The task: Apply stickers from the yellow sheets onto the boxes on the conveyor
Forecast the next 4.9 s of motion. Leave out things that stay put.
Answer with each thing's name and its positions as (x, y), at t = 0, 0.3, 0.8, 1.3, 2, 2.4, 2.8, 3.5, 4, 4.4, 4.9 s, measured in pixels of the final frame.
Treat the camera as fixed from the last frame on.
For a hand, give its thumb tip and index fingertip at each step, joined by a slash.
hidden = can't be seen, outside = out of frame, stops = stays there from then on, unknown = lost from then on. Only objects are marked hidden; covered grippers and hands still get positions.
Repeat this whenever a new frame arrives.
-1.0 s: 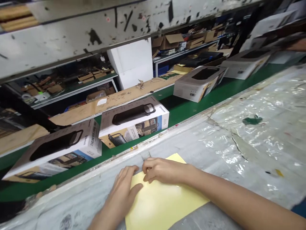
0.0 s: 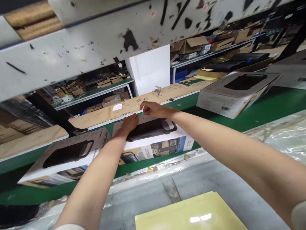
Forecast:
yellow sticker sheets: (186, 218) (186, 218) (186, 218) (186, 218) outside outside outside outside stops
left hand: (137, 117)/(138, 119) (136, 117)/(137, 119) (132, 118)/(134, 116) (138, 119)/(133, 120) outside outside outside (168, 127)/(156, 120) (165, 127)/(153, 120) (162, 128)/(157, 118) (154, 131)/(161, 131)
right hand: (145, 114)/(142, 111) (141, 115)/(137, 112) (139, 118)/(136, 112) (172, 169)/(167, 165) (187, 220)/outside (187, 220)/outside outside (161, 118)/(166, 112) (152, 123)/(159, 119) (155, 121)/(154, 125) (160, 141)/(165, 136)

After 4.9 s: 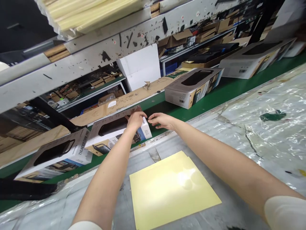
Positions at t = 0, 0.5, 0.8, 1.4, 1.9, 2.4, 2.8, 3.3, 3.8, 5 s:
printed speaker box: (193, 87) (193, 87) (193, 87) (193, 87) (193, 87) (193, 87) (193, 87) (193, 87) (181, 91) (179, 100)
yellow sticker sheets: (171, 190) (171, 190) (171, 190) (171, 190) (175, 193) (170, 193) (168, 191) (168, 186) (172, 172) (172, 172)
small clear sticker: hidden hidden hidden hidden hidden hidden hidden (186, 146) (193, 128) (185, 101)
left hand: (140, 116)/(147, 116) (146, 115)/(145, 115) (148, 116)/(143, 115) (158, 163)/(158, 164) (169, 193)/(164, 178) (169, 192)/(164, 177) (165, 188)/(165, 178) (164, 184)/(167, 184) (176, 89)/(173, 93) (180, 107)/(179, 101)
right hand: (145, 122)/(149, 119) (185, 159)/(181, 153) (198, 171)/(195, 165) (196, 187)/(190, 185) (168, 172)/(174, 175) (171, 168)/(174, 173) (173, 168)/(173, 173) (186, 142)/(189, 141) (193, 122)/(192, 117) (188, 102)/(184, 98)

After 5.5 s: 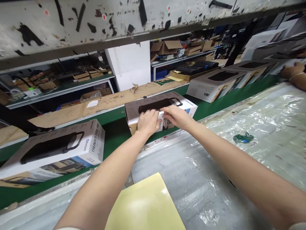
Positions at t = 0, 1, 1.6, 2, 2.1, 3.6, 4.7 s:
printed speaker box: (160, 114) (156, 115) (154, 116) (152, 117) (152, 117) (139, 127) (143, 121)
yellow sticker sheets: (142, 208) (142, 208) (142, 208) (142, 208) (142, 208) outside (128, 226)
left hand: (159, 120)/(158, 114) (155, 122)/(154, 117) (152, 123)/(151, 118) (151, 124)/(150, 118) (151, 124)/(149, 119) (138, 209)/(146, 202) (113, 127)/(113, 119)
right hand: (164, 114)/(158, 111) (157, 116)/(158, 117) (154, 120)/(153, 104) (155, 121)/(153, 109) (152, 120)/(154, 112) (155, 222)/(144, 226) (103, 120)/(102, 115)

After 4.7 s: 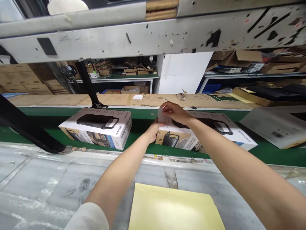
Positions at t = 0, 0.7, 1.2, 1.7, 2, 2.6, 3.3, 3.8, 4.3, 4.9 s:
printed speaker box: (203, 131) (200, 132) (196, 132) (192, 134) (191, 136) (191, 136) (181, 129) (178, 129) (176, 129) (171, 128)
yellow sticker sheets: (173, 211) (173, 211) (173, 211) (173, 211) (173, 211) (172, 227) (170, 202) stops
small clear sticker: hidden hidden hidden hidden hidden hidden (203, 134) (172, 107) hidden hidden
left hand: (168, 123)/(165, 116) (163, 124)/(162, 117) (161, 122)/(157, 113) (165, 127)/(164, 121) (204, 223)/(211, 227) (196, 219)/outside (173, 107)/(176, 107) (167, 110)/(167, 112) (164, 109)/(164, 111) (170, 110)/(163, 110)
right hand: (162, 114)/(162, 109) (161, 116)/(154, 115) (166, 119)/(157, 114) outside outside outside (205, 131)/(201, 126) (173, 109)/(173, 105) (175, 110)/(169, 105) (179, 137)/(179, 128)

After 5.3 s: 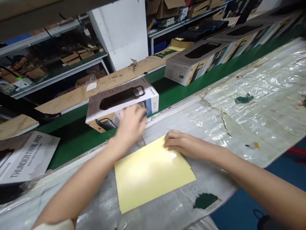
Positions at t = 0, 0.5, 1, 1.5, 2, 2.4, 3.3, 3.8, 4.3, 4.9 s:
yellow sticker sheets: (152, 172) (154, 173) (154, 173) (155, 172) (154, 173) (154, 173) (154, 166) stops
left hand: (143, 119)/(144, 114) (163, 163)/(163, 161) (163, 164)/(164, 161) (163, 165)/(165, 159) (164, 165)/(165, 159) (164, 164)/(165, 159) (141, 93)/(131, 91) (136, 93)/(126, 90) (133, 96)/(125, 91) (130, 96)/(124, 93)
right hand: (167, 145)/(164, 151) (166, 144)/(167, 151) (168, 145)/(163, 151) (169, 147)/(165, 154) (169, 146)/(167, 153) (169, 146)/(166, 154) (161, 89)/(163, 84) (128, 92)/(133, 85) (122, 93)/(130, 90) (126, 93)/(128, 87)

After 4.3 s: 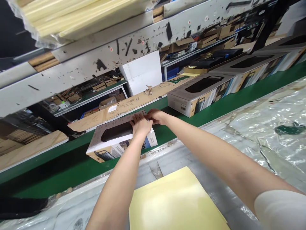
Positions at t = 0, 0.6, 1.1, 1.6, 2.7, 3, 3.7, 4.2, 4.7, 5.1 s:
yellow sticker sheets: (173, 204) (173, 204) (173, 204) (173, 204) (173, 204) (173, 204) (179, 214) (184, 197) stops
left hand: (150, 120)/(142, 115) (147, 120)/(141, 117) (146, 122)/(138, 117) (143, 123)/(138, 117) (147, 123)/(140, 119) (186, 189)/(192, 184) (188, 198)/(192, 188) (186, 179)/(191, 176) (175, 104)/(163, 103) (170, 106)/(159, 107)
right hand: (140, 118)/(147, 115) (143, 117)/(145, 113) (137, 119)/(144, 116) (139, 120)/(140, 125) (224, 220)/(219, 216) (202, 201)/(199, 202) (204, 204)/(208, 212) (215, 164)/(218, 163) (182, 105)/(185, 101) (160, 105)/(158, 101)

